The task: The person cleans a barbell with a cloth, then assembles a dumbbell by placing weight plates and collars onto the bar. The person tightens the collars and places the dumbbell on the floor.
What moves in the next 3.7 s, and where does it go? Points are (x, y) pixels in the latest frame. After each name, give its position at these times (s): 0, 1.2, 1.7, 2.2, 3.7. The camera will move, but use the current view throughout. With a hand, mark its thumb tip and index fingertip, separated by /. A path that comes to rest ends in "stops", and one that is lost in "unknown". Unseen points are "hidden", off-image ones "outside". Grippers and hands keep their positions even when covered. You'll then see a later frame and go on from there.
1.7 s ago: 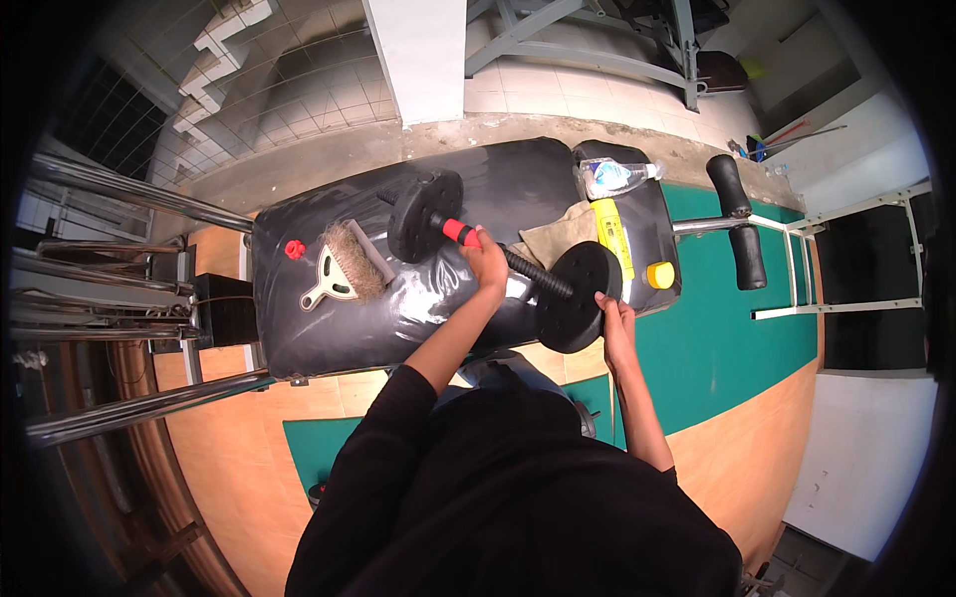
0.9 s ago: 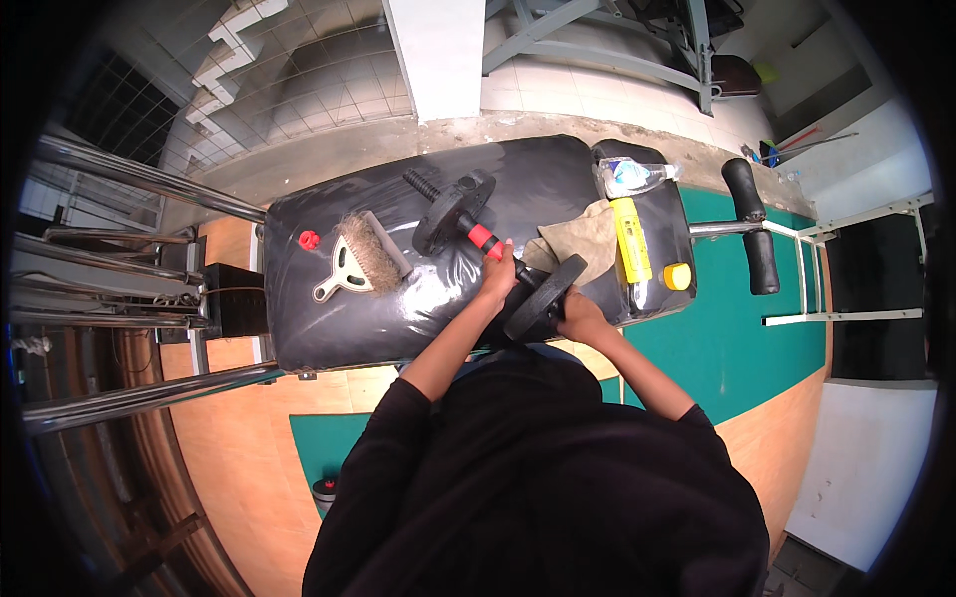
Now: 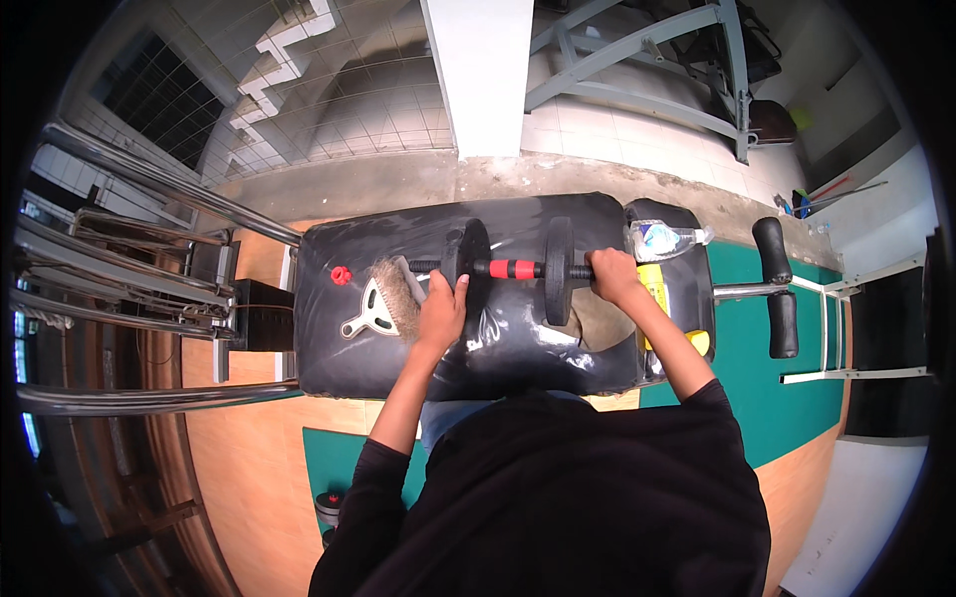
black round weight plate: (559, 272) (564, 249) (571, 253) (563, 257) (564, 257)
red star-shaped collar: (341, 275) (341, 275) (341, 275) (341, 275) (507, 254)
left hand: (465, 278)/(444, 281) (502, 293)/(477, 274) (520, 306)/(498, 282) (437, 290)/(436, 265) (493, 266)/(489, 233)
right hand: (600, 279)/(595, 272) (402, 272)/(390, 251) (372, 273)/(365, 250) (463, 261)/(464, 239) (504, 240)/(496, 241)

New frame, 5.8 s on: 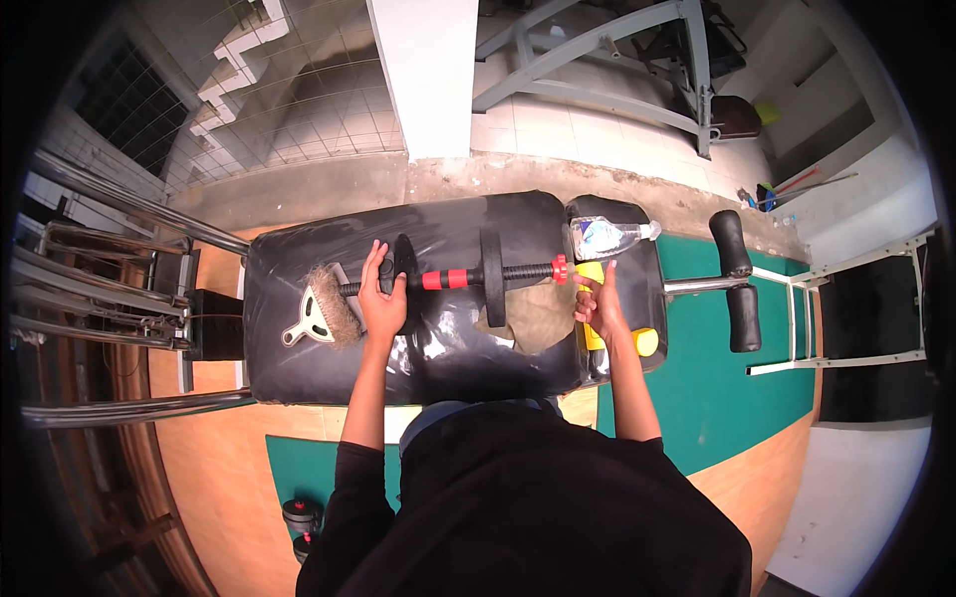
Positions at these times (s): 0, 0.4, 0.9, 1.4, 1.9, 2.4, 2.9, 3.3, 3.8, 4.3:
red star-shaped collar: (560, 270) (556, 265) (551, 263) (551, 262) (551, 261) (547, 265) (540, 265) (534, 265) (529, 267) (525, 268)
right hand: (605, 256)/(574, 267) (598, 250)/(586, 256) (555, 281)/(566, 236) (557, 299)/(554, 253) (566, 306)/(552, 259) (562, 297)/(555, 241) (558, 299)/(555, 246) (552, 295)/(544, 248) (542, 290)/(536, 242) (540, 302)/(532, 248)

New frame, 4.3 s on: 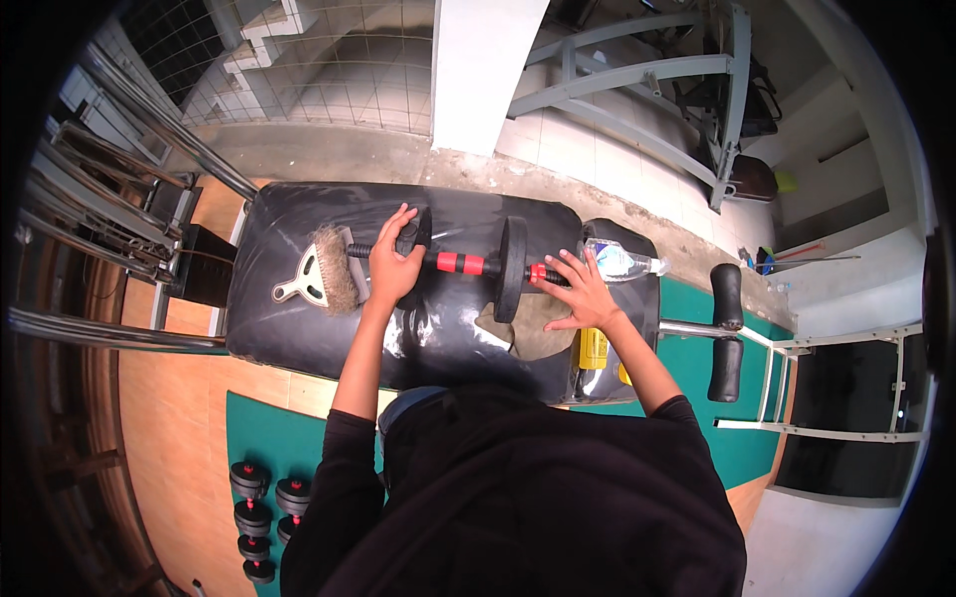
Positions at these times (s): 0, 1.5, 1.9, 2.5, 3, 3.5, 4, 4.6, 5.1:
black dumbbell with red grip and single plates: (463, 263) (465, 262) (465, 264) (464, 262) (465, 263) (464, 265) (463, 263) (479, 260) (457, 370)
black round weight plate: (509, 270) (509, 268) (509, 270) (509, 266) (511, 268) (510, 271) (508, 266) (520, 263) (493, 319)
left hand: (417, 244)/(414, 209) (417, 244)/(415, 209) (417, 247)/(416, 213) (419, 247)/(418, 213) (420, 249)/(418, 214) (419, 255)/(418, 220) (429, 241)/(405, 217) (437, 306)/(406, 272) (400, 462)/(385, 442)
right hand: (545, 311)/(549, 257) (540, 279)/(551, 245) (526, 276)/(533, 258) (524, 286)/(530, 258) (525, 286)/(544, 272) (523, 286)/(543, 276) (528, 226)/(537, 215) (475, 271)/(474, 254) (461, 379)/(453, 371)

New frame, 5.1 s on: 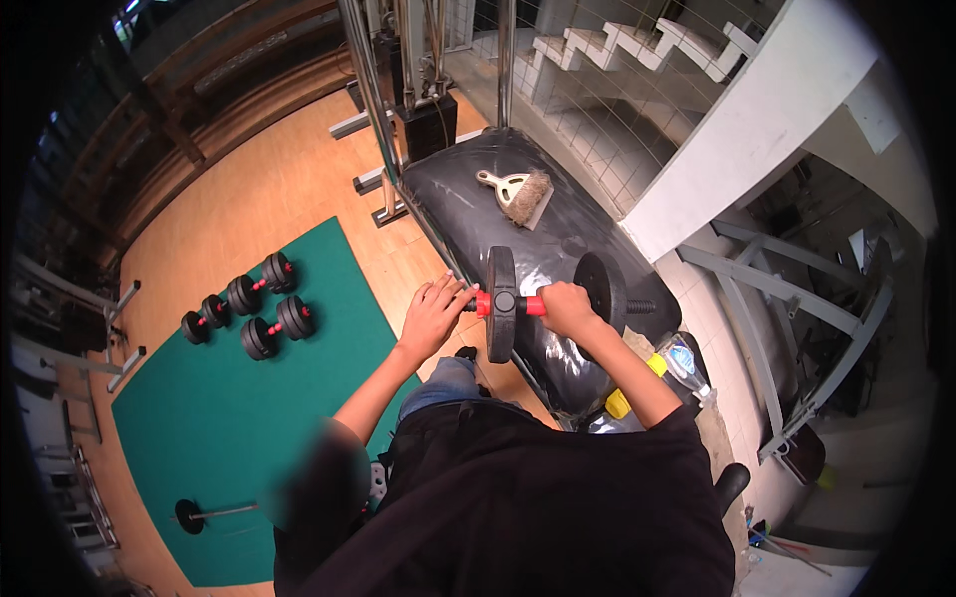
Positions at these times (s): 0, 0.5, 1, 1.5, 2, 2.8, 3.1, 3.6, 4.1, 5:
black dumbbell with red grip and single plates: (550, 306) (418, 350) (326, 343) (243, 354) (196, 348) (196, 366) (219, 362) (225, 361) (214, 359) (214, 359)
black round weight plate: (600, 296) (455, 327) (349, 315) (247, 322) (204, 322) (205, 354) (228, 351) (234, 352) (222, 353) (222, 353)
left hand: (457, 315)/(474, 285) (345, 394)/(347, 371) (284, 402)/(282, 386) (236, 418)/(232, 406) (186, 397)/(183, 385) (185, 380)/(181, 371) (210, 377)/(204, 369) (218, 376)/(211, 371) (186, 398)/(188, 395) (162, 396)/(165, 391)
right hand: (547, 314)/(547, 305) (424, 361)/(417, 350) (335, 356)/(326, 345) (253, 351)/(247, 354) (206, 348)/(203, 346) (210, 372)/(208, 367) (232, 367)/(230, 363) (233, 365)/(233, 360) (235, 387)/(241, 378) (206, 484)/(217, 486)

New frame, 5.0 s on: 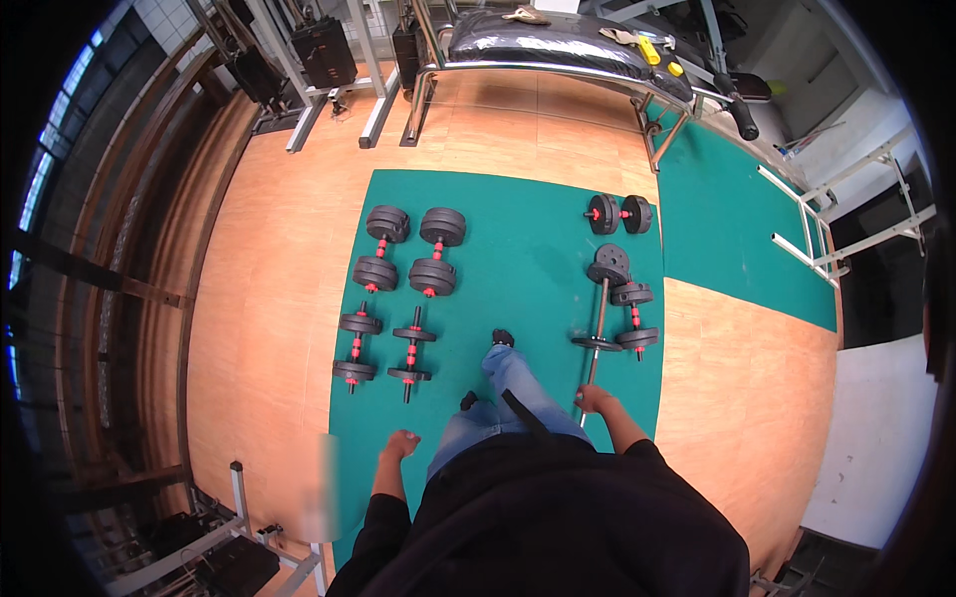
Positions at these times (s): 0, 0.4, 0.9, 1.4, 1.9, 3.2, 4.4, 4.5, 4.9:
black dumbbell with red grip and double plates: (620, 213) (620, 213) (620, 213) (620, 213) (620, 213) (642, 220) (597, 44) (597, 32) (594, 27)
left hand: (418, 437)/(411, 436) (434, 389)/(425, 385) (470, 315)/(461, 311) (483, 266)/(471, 268) (552, 166)/(546, 165) (560, 168)/(558, 170) (541, 38)/(544, 44) (543, 24)/(545, 30) (547, 19)/(547, 25)
right hand: (571, 404)/(576, 395) (580, 436)/(587, 431) (608, 351)/(612, 349) (614, 356)/(617, 359) (639, 231)/(642, 235) (628, 229)/(628, 233) (598, 60)/(594, 60) (599, 45)/(594, 44) (594, 38)/(592, 37)

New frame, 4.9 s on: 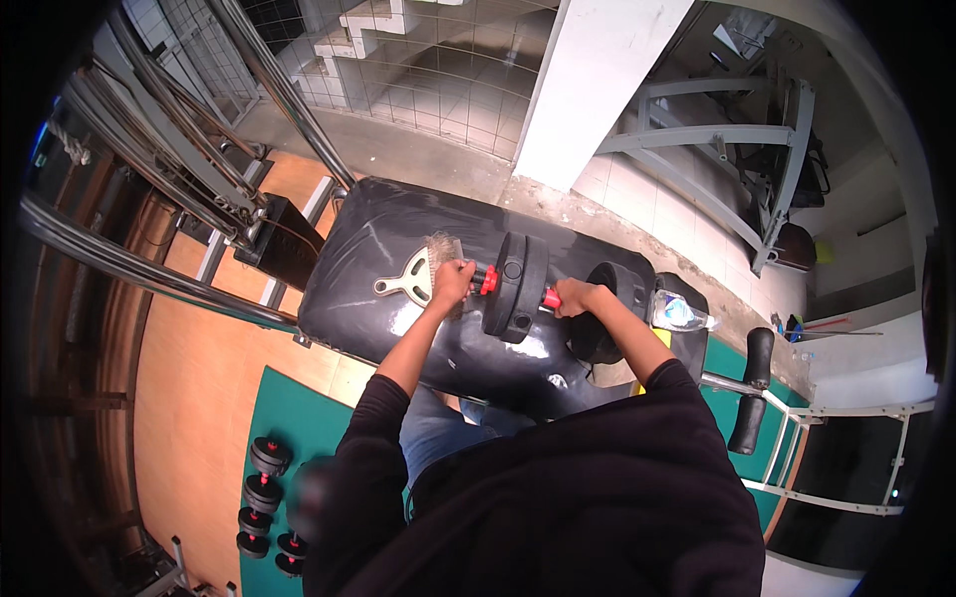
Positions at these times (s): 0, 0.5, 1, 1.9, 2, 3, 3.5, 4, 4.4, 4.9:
black dumbbell with red grip and double plates: (562, 300) (566, 283) (564, 283) (559, 277) (558, 277) (550, 274) (551, 277) (551, 276) (554, 279) (559, 278)
left hand: (474, 259)/(471, 272) (483, 243)/(476, 262) (482, 246)/(472, 262) (531, 237)/(523, 214) (533, 237)/(524, 214) (529, 236)/(517, 212) (529, 241)/(517, 218) (527, 240)/(516, 215) (533, 243)/(522, 218) (530, 251)/(520, 226)
right hand: (557, 314)/(558, 302) (554, 294)/(560, 284) (554, 287)/(560, 271) (645, 307)/(649, 303) (657, 300)/(660, 299) (607, 280)/(596, 298) (609, 284)/(597, 300) (623, 314)/(647, 301) (609, 302)/(611, 289) (615, 298)/(613, 293)

